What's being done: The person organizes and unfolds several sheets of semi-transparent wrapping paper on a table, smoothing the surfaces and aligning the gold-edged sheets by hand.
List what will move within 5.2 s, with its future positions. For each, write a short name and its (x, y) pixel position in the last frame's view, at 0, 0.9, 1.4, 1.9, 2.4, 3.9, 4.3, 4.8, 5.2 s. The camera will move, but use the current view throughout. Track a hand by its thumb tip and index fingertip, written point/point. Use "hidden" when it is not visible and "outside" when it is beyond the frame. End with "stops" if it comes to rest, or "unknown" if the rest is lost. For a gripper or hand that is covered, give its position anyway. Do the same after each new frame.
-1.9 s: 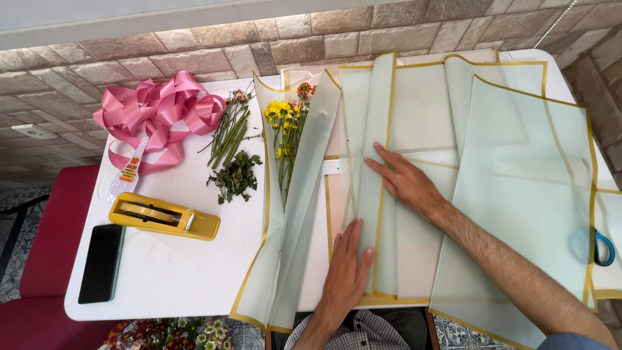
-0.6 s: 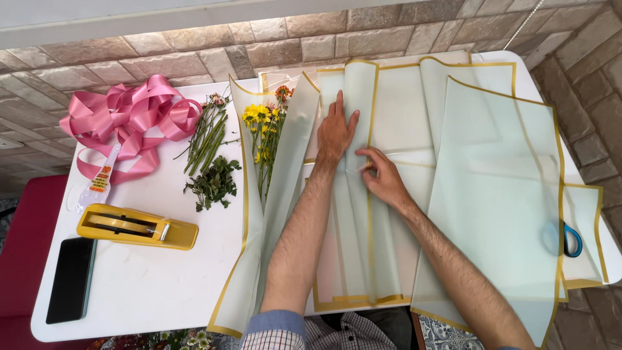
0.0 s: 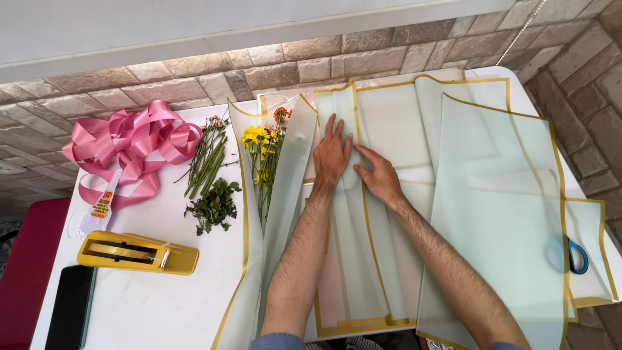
left hand: (350, 136)/(343, 122) (356, 138)/(354, 117) (361, 140)/(352, 122) (361, 136)/(353, 120) (363, 133)/(348, 111) (368, 129)/(359, 111) (367, 124)/(356, 103) (366, 115)/(348, 93) (365, 114)/(359, 99)
right hand: (356, 166)/(355, 144) (359, 194)/(360, 168) (353, 209)/(358, 188) (347, 248)/(346, 218) (360, 250)/(384, 214) (394, 253)/(377, 221) (364, 255)/(360, 227) (360, 312)/(361, 273) (356, 193)/(356, 180)

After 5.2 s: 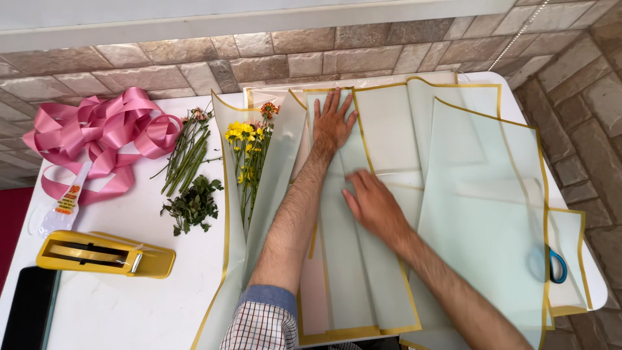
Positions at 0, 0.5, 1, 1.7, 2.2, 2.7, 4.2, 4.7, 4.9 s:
pale green gold-edged wrapping sheet: (352, 204) (352, 200) (347, 204) (351, 202) (347, 201) (348, 201) (377, 215) (373, 225) (371, 233)
left hand: (357, 111)/(351, 95) (358, 108)/(344, 90) (357, 112)/(337, 90) (358, 121)/(350, 117) (367, 177)/(361, 167) (375, 208)/(369, 189) (358, 268)/(333, 238) (327, 273)/(339, 278) (343, 293)/(341, 273)
right hand: (345, 194)/(346, 179) (342, 215)/(339, 188) (349, 299)/(344, 263) (355, 322)/(347, 285) (358, 315)/(346, 280) (380, 276)/(375, 272) (385, 192)/(387, 186) (384, 199)/(384, 193) (382, 197)/(384, 188)

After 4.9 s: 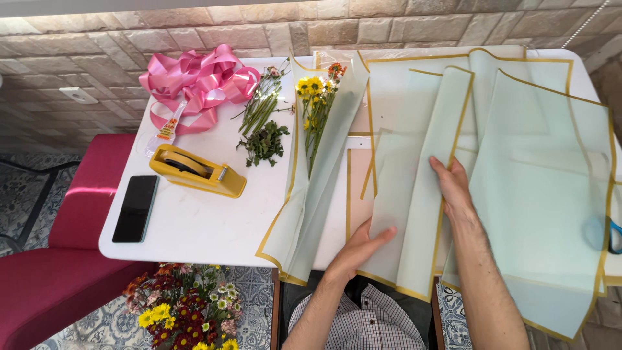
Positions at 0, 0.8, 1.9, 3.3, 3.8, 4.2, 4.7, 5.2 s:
pale green gold-edged wrapping sheet: (420, 183) (409, 158) (417, 163) (406, 168) (413, 162) (417, 156) (424, 155) (467, 186)
left hand: (391, 220)/(388, 213) (429, 242)/(426, 207) (389, 220)/(390, 208) (413, 207)/(417, 184) (417, 155)/(401, 139) (400, 127)/(408, 122) (411, 184)/(411, 164) (471, 240)/(441, 222)
right hand: (433, 156)/(435, 150) (525, 178)/(540, 162) (390, 265)/(414, 229) (421, 262)/(430, 241) (417, 260)/(418, 239) (417, 245)/(448, 218) (472, 195)/(473, 193) (557, 148)/(561, 143)

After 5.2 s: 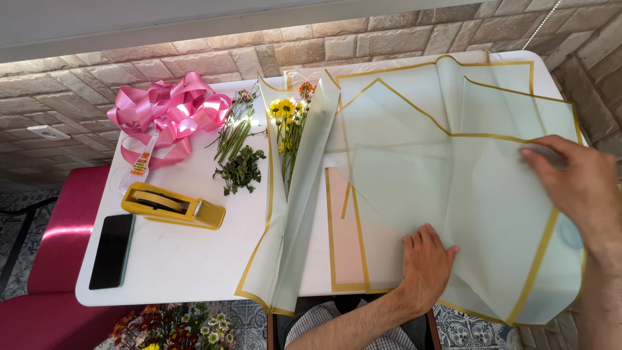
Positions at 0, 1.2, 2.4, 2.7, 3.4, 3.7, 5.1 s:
pale green gold-edged wrapping sheet: (447, 194) (455, 180) (451, 193) (452, 199) (451, 214) (449, 218) (446, 214)
left hand: (456, 248)/(426, 231) (361, 166)/(363, 157) (368, 171)/(363, 159) (376, 165)/(363, 152) (389, 223)/(385, 197) (385, 216)/(384, 189) (381, 208)/(397, 185)
right hand: (526, 152)/(530, 147) (568, 136)/(546, 124) (599, 191)/(576, 178) (573, 213)/(548, 197) (552, 262)/(537, 257) (544, 265)/(533, 266) (511, 270)/(532, 246)

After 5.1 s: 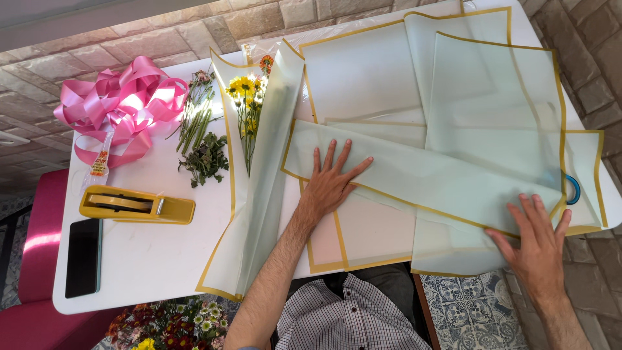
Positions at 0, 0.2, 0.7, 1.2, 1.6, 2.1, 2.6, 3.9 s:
left hand: (357, 184)/(371, 158) (352, 185)/(371, 163) (354, 197)/(366, 173) (360, 199)/(368, 173) (357, 173)/(357, 149) (336, 136)/(323, 115) (380, 152)/(375, 124) (345, 135)/(312, 110)
right hand: (490, 233)/(510, 208) (491, 239)/(519, 200) (494, 249)/(506, 208) (387, 182)/(389, 152) (383, 172)/(383, 148) (392, 170)/(395, 144) (395, 169)/(398, 145) (527, 211)/(545, 187)

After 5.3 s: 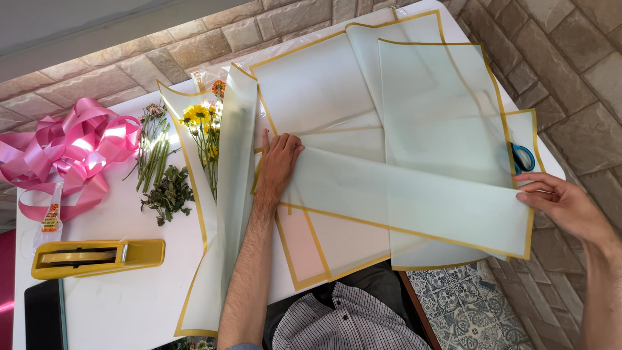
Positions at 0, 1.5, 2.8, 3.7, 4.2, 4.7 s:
pale green gold-edged wrapping sheet: (389, 197) (393, 197) (343, 184) (377, 172) (382, 172) (407, 181)
left hand: (301, 146)/(296, 149) (301, 127)/(298, 128) (222, 117)/(220, 120) (259, 129)/(249, 136) (261, 137)/(259, 141) (286, 152)/(285, 147)
right hand: (521, 197)/(515, 180) (388, 160)/(391, 173) (465, 187)/(458, 197) (518, 150)/(516, 160) (513, 143)/(514, 144) (358, 217)/(352, 191)

